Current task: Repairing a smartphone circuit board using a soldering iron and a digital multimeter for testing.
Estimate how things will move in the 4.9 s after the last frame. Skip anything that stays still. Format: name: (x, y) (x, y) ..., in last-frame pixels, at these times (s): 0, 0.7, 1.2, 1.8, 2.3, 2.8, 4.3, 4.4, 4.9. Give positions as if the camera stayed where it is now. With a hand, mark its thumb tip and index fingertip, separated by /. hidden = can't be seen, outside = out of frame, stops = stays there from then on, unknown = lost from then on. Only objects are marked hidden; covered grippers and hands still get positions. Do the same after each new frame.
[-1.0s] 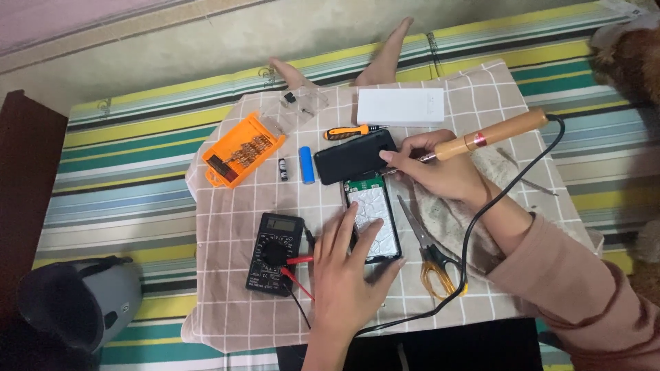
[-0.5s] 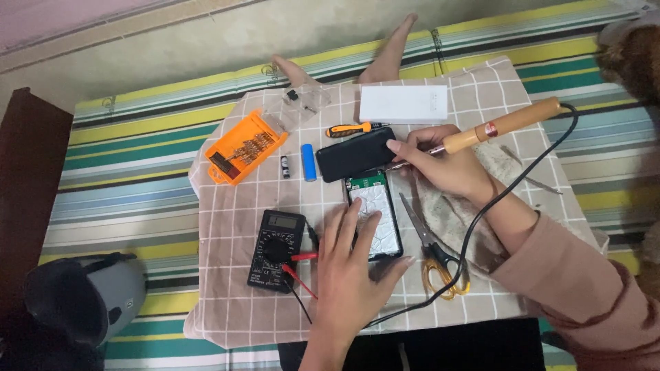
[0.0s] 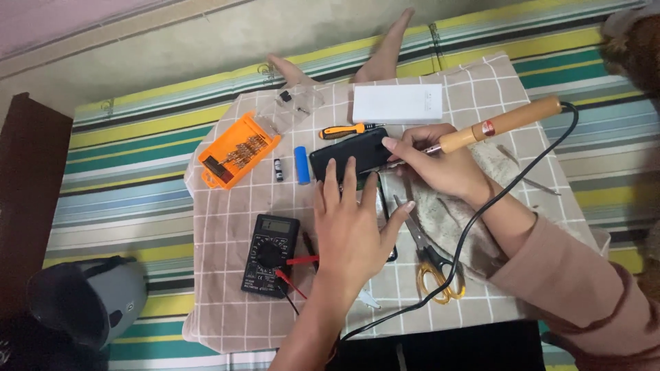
wooden-handled soldering iron: (483, 131) (480, 131) (472, 138) (476, 140) (477, 139) (474, 136) (474, 136) (476, 137) (467, 171)
left hand: (410, 206)/(372, 177) (404, 208)/(374, 176) (408, 245)/(362, 204) (407, 248)/(367, 206) (407, 248)/(367, 205) (407, 248)/(366, 205) (408, 246)/(368, 204) (410, 247)/(367, 203) (416, 248)/(362, 200)
right hand: (392, 145)/(399, 165) (388, 149)/(409, 171) (385, 156)/(395, 170) (387, 156)/(396, 170) (388, 154)/(396, 169) (387, 155)/(393, 168) (385, 158)/(396, 173) (386, 159)/(396, 174) (373, 177)/(390, 185)

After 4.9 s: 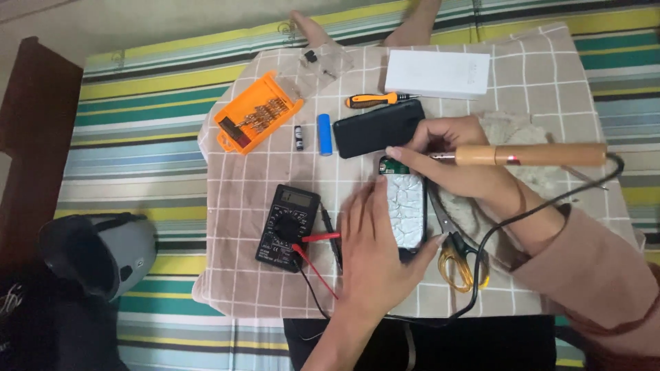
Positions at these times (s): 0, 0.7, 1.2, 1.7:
wooden-handled soldering iron: (507, 156) (496, 136) (495, 139) (490, 140)

